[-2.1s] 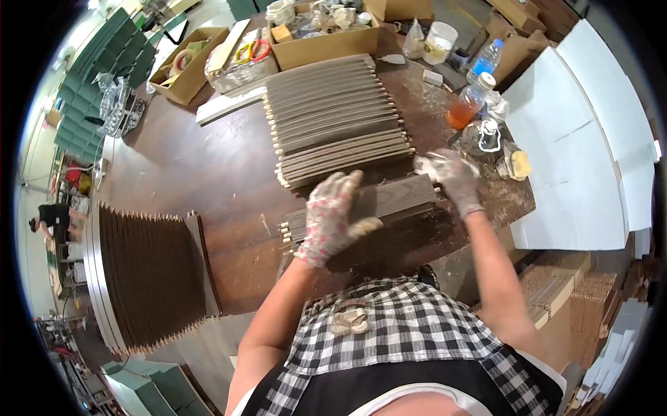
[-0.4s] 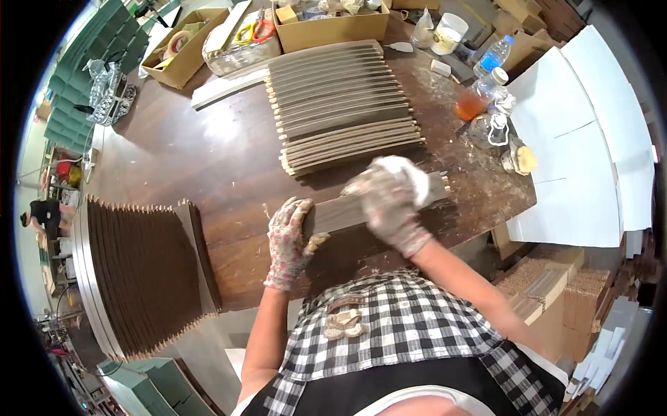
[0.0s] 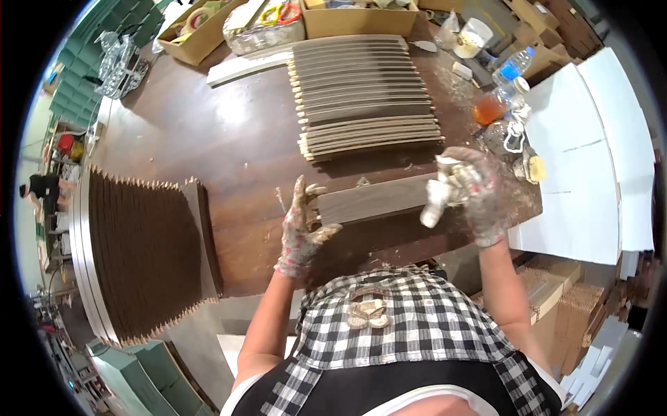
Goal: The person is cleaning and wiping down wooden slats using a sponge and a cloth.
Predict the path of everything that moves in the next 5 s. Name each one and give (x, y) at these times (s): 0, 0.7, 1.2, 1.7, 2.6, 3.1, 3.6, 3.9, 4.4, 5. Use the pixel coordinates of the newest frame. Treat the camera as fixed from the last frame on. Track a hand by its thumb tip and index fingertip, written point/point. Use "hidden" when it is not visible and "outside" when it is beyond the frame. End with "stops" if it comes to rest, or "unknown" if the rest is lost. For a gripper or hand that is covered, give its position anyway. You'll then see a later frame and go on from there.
white cloth: (442, 191) (424, 164) (476, 186) (375, 180) (411, 180) (386, 168) (495, 223) (522, 198) (450, 166) hidden
yellow sponge: (536, 168) (536, 168) (536, 168) (536, 168) (536, 168) (536, 168) (536, 168) (533, 168) (420, 149) (326, 186)
gray-brown wooden slat with dowels: (379, 199) (380, 200) (403, 190) (407, 201) (401, 200) (400, 199) (397, 201) (394, 199) (393, 203) (401, 204)
left hand: (344, 226)/(301, 176) (344, 229)/(308, 179) (336, 215)/(347, 182) (349, 220)/(337, 183) (364, 248)/(378, 236) (368, 246)/(376, 237) (373, 250)/(382, 232) (379, 246)/(391, 234) (391, 243)/(404, 233) (397, 250)/(405, 234)
right hand: (457, 170)/(449, 153) (433, 162)/(434, 140) (490, 183)/(493, 168) (380, 193)/(376, 173) (370, 195)/(353, 170) (398, 168)/(386, 151) (509, 196)/(512, 191) (532, 177)/(547, 172) (434, 163)/(435, 136) (343, 192)/(339, 169)

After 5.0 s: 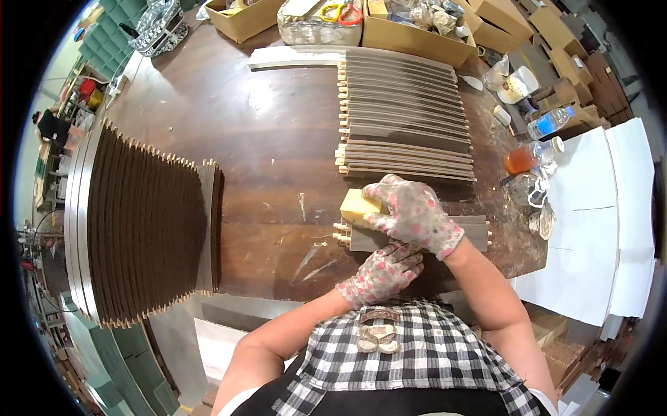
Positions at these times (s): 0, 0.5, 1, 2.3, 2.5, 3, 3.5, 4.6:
white cloth: hidden hidden hidden hidden hidden (520, 262) (520, 232) (410, 220)
yellow sponge: (361, 207) (413, 210) (430, 213) (350, 215) (366, 235) (538, 230) (549, 223) (549, 223)
left hand: (407, 279)/(418, 266) (407, 280)/(418, 266) (403, 278)/(416, 267) (414, 274)/(421, 263) (409, 271)/(418, 259) (399, 269)/(410, 265) (404, 269)/(419, 261) (385, 233)/(363, 187)
right hand: (372, 215)/(372, 190) (424, 218)/(425, 194) (436, 220)/(439, 199) (374, 224)/(368, 198) (385, 242)/(380, 214) (534, 237)/(541, 235) (527, 220)/(532, 208) (359, 210)/(356, 191)

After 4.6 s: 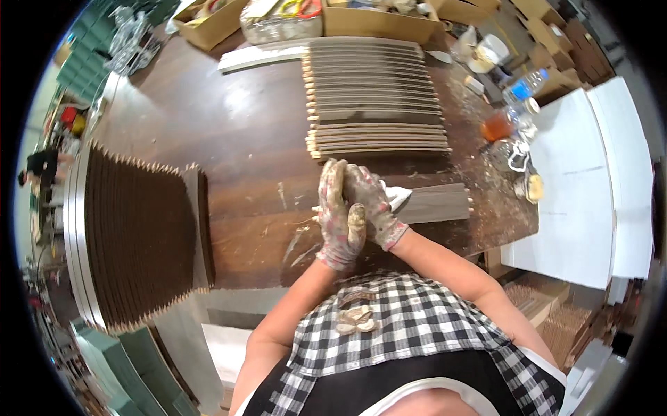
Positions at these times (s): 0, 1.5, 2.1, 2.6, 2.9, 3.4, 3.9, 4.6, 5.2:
white cloth: (394, 196) (473, 193) (483, 201) (448, 196) (406, 194) (473, 207) (489, 204) (493, 189) (476, 207)
gray-brown wooden slat with dowels: (194, 225) (192, 213) (416, 203) (392, 205) (406, 201) (424, 200) (426, 205) (410, 201) (405, 204)
left hand: (362, 207)/(336, 164) (219, 214)/(186, 202) (351, 228)/(345, 193) (357, 228)/(322, 176) (356, 227)/(322, 178) (362, 222)/(378, 182) (356, 224)/(363, 188) (354, 221)/(340, 173) (357, 228)/(318, 175)
right hand: (342, 190)/(337, 172) (489, 184)/(494, 164) (457, 173)/(460, 154) (395, 195)/(396, 175) (345, 199)/(345, 176) (483, 194)/(483, 185) (499, 198)/(504, 186) (492, 184)/(493, 170) (438, 185)/(437, 169)

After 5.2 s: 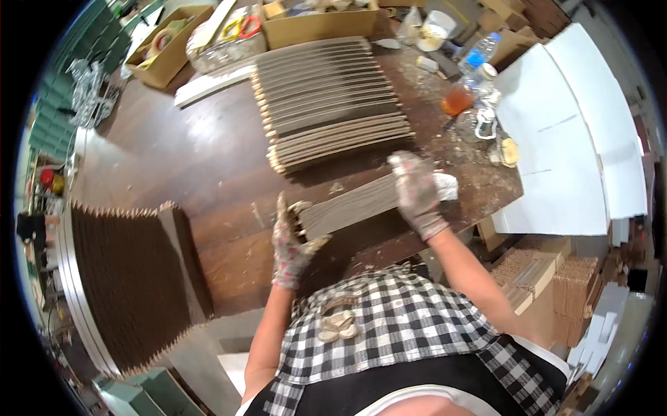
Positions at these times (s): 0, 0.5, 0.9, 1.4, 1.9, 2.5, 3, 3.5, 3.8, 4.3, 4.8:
white cloth: (444, 186) (425, 187) (408, 189) (383, 191) (428, 186) (501, 184) (502, 201) (496, 178) (422, 170) (325, 179) (437, 161)
yellow sponge: (510, 152) (508, 151) (331, 180) (291, 203) (344, 185) (450, 151) (501, 153) (510, 150) stops
left hand: (331, 235)/(281, 193) (359, 240)/(364, 213) (374, 239)/(383, 220) (374, 239)/(382, 218) (370, 240)/(382, 221) (366, 239)/(378, 223) (362, 234)/(372, 223) (363, 236)/(370, 225) (372, 238)/(381, 230) (369, 246)/(379, 231) (366, 218)/(369, 189)
right hand: (401, 174)/(395, 159) (507, 159)/(519, 153) (346, 191)/(343, 160) (313, 211)/(311, 185) (351, 195)/(353, 171) (446, 156)/(454, 144) (499, 162)/(506, 152) (496, 159)/(503, 150) (371, 175)/(356, 159) (339, 185)/(319, 176) (441, 160)/(438, 138)

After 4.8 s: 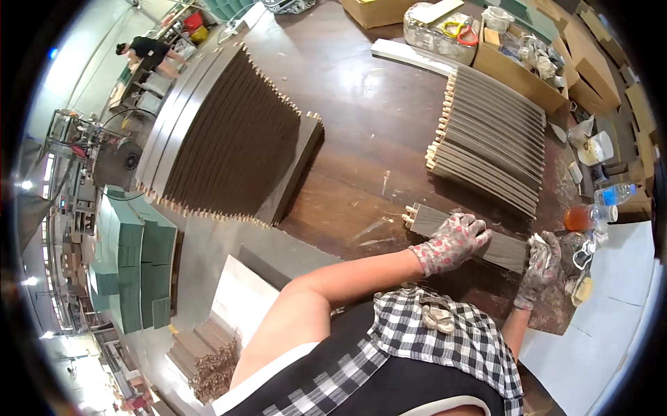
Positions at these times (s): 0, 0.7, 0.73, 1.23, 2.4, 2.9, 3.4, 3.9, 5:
white cloth: (540, 251) (523, 247) (524, 248) (521, 248) (514, 247) (525, 268) (529, 302) (570, 299) (471, 283)
yellow sponge: (584, 289) (584, 289) (584, 289) (584, 289) (584, 289) (584, 289) (584, 289) (585, 288) (471, 258)
gray-brown wooden slat with dowels: (292, 170) (292, 159) (292, 160) (473, 234) (482, 241) (482, 239) (486, 240) (480, 238) (493, 238)
left hand: (467, 250)/(487, 230) (296, 172)/(285, 150) (296, 172)/(285, 150) (370, 190)/(363, 151) (430, 242)/(442, 210) (432, 242)/(444, 202) (426, 235)/(442, 203) (421, 233)/(437, 201) (440, 240)/(458, 206)
right hand: (544, 252)/(553, 235) (530, 245)/(533, 229) (530, 248)/(534, 231) (531, 250)/(539, 234) (483, 250)/(486, 230) (532, 263)/(539, 253) (542, 285)/(540, 290) (576, 291)/(591, 297) (452, 273)/(474, 261)

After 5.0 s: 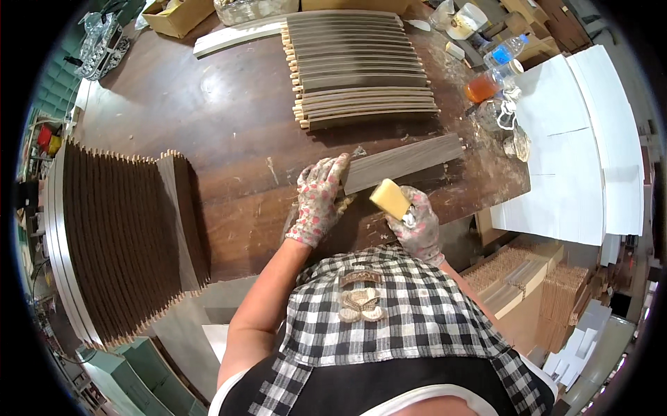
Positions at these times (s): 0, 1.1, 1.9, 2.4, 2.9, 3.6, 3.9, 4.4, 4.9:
white cloth: (409, 218) (522, 177) (463, 166) (387, 182) (482, 156) (473, 176) (431, 146) (490, 168) (516, 182)
yellow sponge: (390, 199) (532, 156) (516, 177) (516, 177) (516, 177) (516, 177) (516, 177) (516, 177) (515, 164)
gray-brown wooden slat with dowels: (402, 162) (386, 168) (395, 166) (398, 165) (397, 166) (396, 164) (388, 166) (398, 169) (389, 167)
left hand: (350, 198)/(345, 156) (323, 203)/(315, 170) (341, 201)/(329, 164) (341, 199)/(333, 165) (339, 203)/(318, 158) (355, 198)/(375, 172) (345, 200)/(340, 153) (348, 202)/(346, 159) (367, 219)/(377, 194)
right hand: (383, 220)/(397, 196) (524, 163)/(534, 159) (470, 153)/(474, 146) (375, 186)/(381, 167) (477, 152)/(487, 138) (477, 168)/(479, 157) (429, 147)/(436, 130) (489, 164)/(493, 149) (507, 175)/(517, 163)

